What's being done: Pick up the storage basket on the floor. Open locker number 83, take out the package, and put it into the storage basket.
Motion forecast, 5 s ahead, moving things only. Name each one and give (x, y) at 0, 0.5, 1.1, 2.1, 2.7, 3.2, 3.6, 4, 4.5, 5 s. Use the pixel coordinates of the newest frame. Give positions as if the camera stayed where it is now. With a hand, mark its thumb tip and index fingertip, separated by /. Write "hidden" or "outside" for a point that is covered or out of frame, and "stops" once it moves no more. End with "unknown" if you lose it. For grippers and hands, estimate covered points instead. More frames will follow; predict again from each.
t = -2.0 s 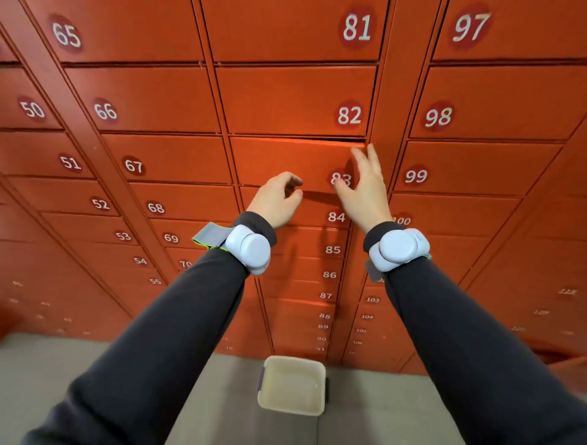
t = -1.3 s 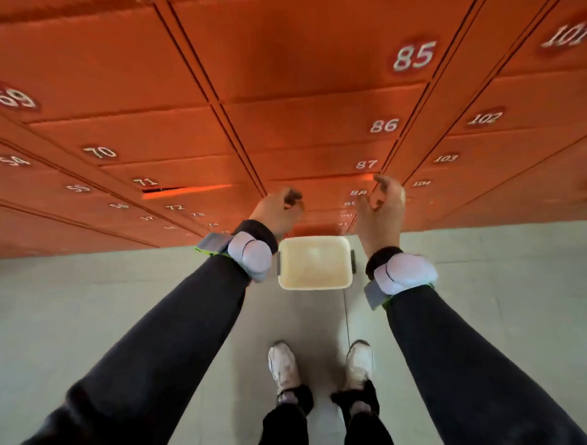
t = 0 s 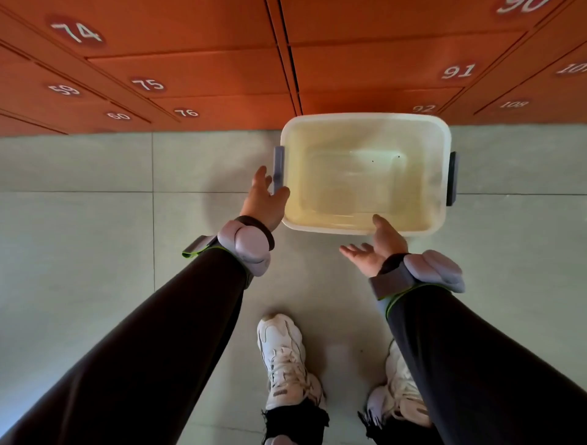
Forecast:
cream plastic storage basket: (365, 173) (398, 181) hidden hidden hidden hidden hidden hidden hidden hidden
left hand: (285, 189)/(263, 166) (293, 204)/(271, 180) unknown
right hand: (366, 218)/(369, 229) (420, 235)/(411, 238) unknown

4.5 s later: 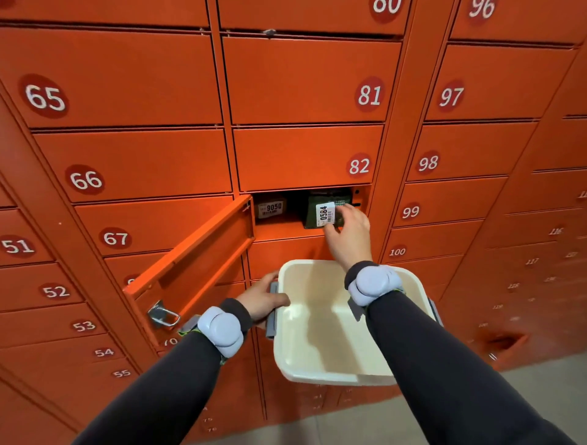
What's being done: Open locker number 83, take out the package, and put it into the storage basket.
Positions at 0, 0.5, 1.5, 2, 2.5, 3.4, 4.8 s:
cream plastic storage basket: (351, 323) (337, 297) (345, 307) (346, 326) (344, 332) (350, 319) (351, 302)
green package: (327, 210) (314, 205) (316, 227) (302, 269) (299, 313) (295, 309) (301, 293)
small brown cardboard package: (271, 206) (271, 206) (271, 206) (271, 206) (271, 206) (271, 206) (290, 215)
left hand: (290, 299)/(284, 271) (285, 284)/(273, 265) (279, 287)/(272, 271) (276, 310)/(273, 291) (269, 325)/(268, 299) (274, 308)/(271, 287) (279, 294)/(276, 278)
right hand: (329, 223)/(335, 206) (305, 201)/(317, 206) (314, 214)/(334, 222) (315, 303)/(303, 274) (318, 352)/(312, 311) (321, 249)/(313, 241) (292, 209)/(294, 212)

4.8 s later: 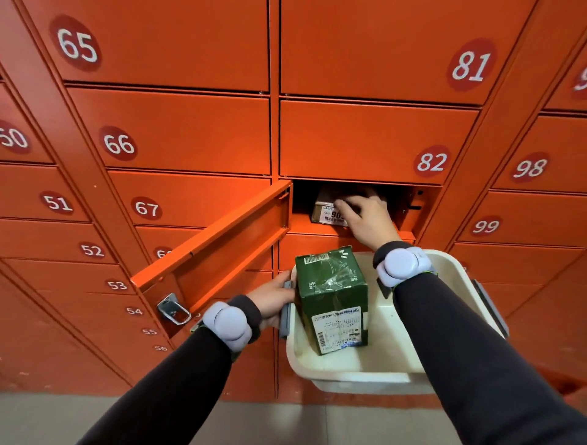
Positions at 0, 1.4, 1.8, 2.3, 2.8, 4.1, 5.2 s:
cream plastic storage basket: (390, 321) (352, 368) (349, 360) (359, 349) (369, 362) (358, 414) (394, 358)
orange locker door number 83: (217, 257) (217, 257) (217, 257) (217, 257) (217, 257) (286, 272) (350, 214)
green package: (332, 299) (306, 335) (308, 330) (312, 315) (316, 323) (319, 358) (350, 315)
small brown cardboard package: (334, 207) (384, 275) (374, 338) (318, 368) (316, 387) (304, 421) (346, 374)
left hand: (308, 295)/(307, 275) (277, 335)/(283, 311) (277, 334)/(283, 317) (287, 330)/(290, 311) (289, 326)/(293, 304) (280, 341)/(284, 351) (325, 311)/(332, 290)
right hand: (337, 201)/(338, 204) (391, 289)/(394, 258) (387, 349)/(377, 306) (365, 373)/(341, 343) (362, 367)/(351, 360) (266, 235)/(264, 260) (429, 212)/(434, 204)

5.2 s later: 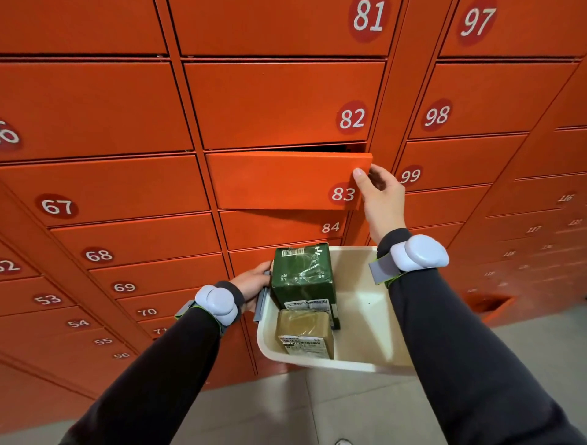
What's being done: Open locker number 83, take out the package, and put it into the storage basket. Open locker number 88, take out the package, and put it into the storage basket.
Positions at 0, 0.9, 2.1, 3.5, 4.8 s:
cream plastic storage basket: (347, 309) (342, 305) (310, 352) (297, 402) (293, 400)
green package: (304, 280) (301, 277) (285, 360) (278, 406) (277, 390)
small brown cardboard package: (305, 333) (303, 331) (292, 393) (284, 428) (282, 415)
left hand: (278, 280)/(284, 260) (275, 281)/(278, 258) (258, 355)/(255, 329) (262, 390)/(263, 388) (261, 380)/(258, 377)
right hand: (357, 169)/(362, 161) (357, 181)/(361, 175) (362, 335)/(364, 319) (332, 392)/(328, 385) (321, 387)/(320, 379)

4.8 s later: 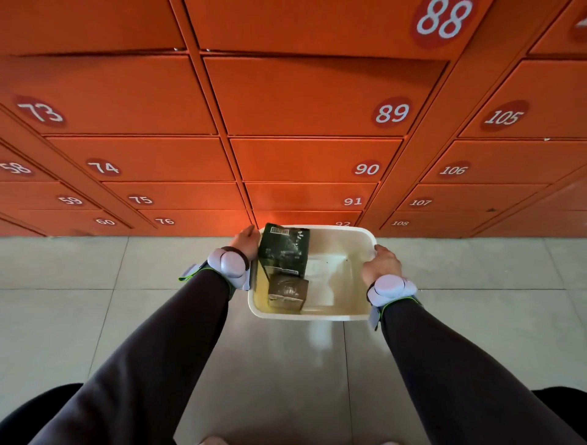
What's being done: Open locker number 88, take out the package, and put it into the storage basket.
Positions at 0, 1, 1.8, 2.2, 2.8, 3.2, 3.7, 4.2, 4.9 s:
orange locker door number 88: (330, 17) (330, 17) (308, 55) (137, 86) hidden hidden hidden hidden hidden
left hand: (256, 228)/(254, 225) (349, 59)/(365, 69) (252, 75)/(301, 83) unknown
right hand: (373, 264)/(371, 251) outside outside/(417, 16) (159, 79)/(144, 63) (219, 21)/outside (339, 3)/outside (355, 21)/outside (355, 23)/outside outside

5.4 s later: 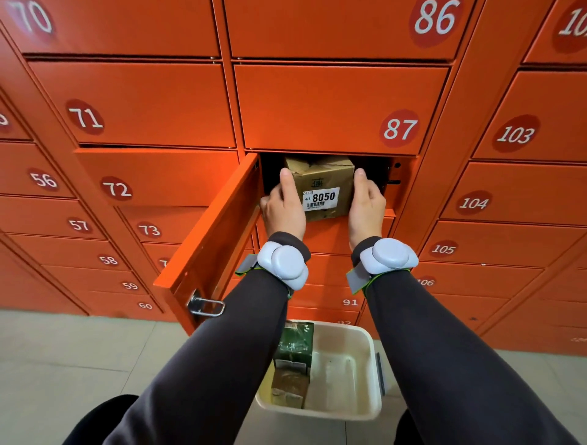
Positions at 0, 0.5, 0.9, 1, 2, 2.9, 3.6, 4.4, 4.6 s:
long brown Bausch + Lomb cardboard box: (320, 187) (317, 191) (326, 205) (325, 209) (326, 244) (342, 329) (327, 344) (330, 349) (332, 353)
left hand: (280, 172)/(289, 180) (281, 163)/(290, 185) (301, 178)/(306, 199) (301, 191)/(306, 206) (303, 265)/(292, 215) (325, 350)/(321, 301) (292, 342)/(304, 315) (297, 331)/(308, 314) (320, 304)/(328, 295)
right hand: (358, 171)/(341, 187) (361, 170)/(337, 179) (362, 177)/(350, 195) (354, 178)/(342, 188) (350, 222)/(336, 205) (338, 313)/(348, 269) (337, 364)/(338, 311) (335, 361)/(342, 322) (343, 315)/(338, 301)

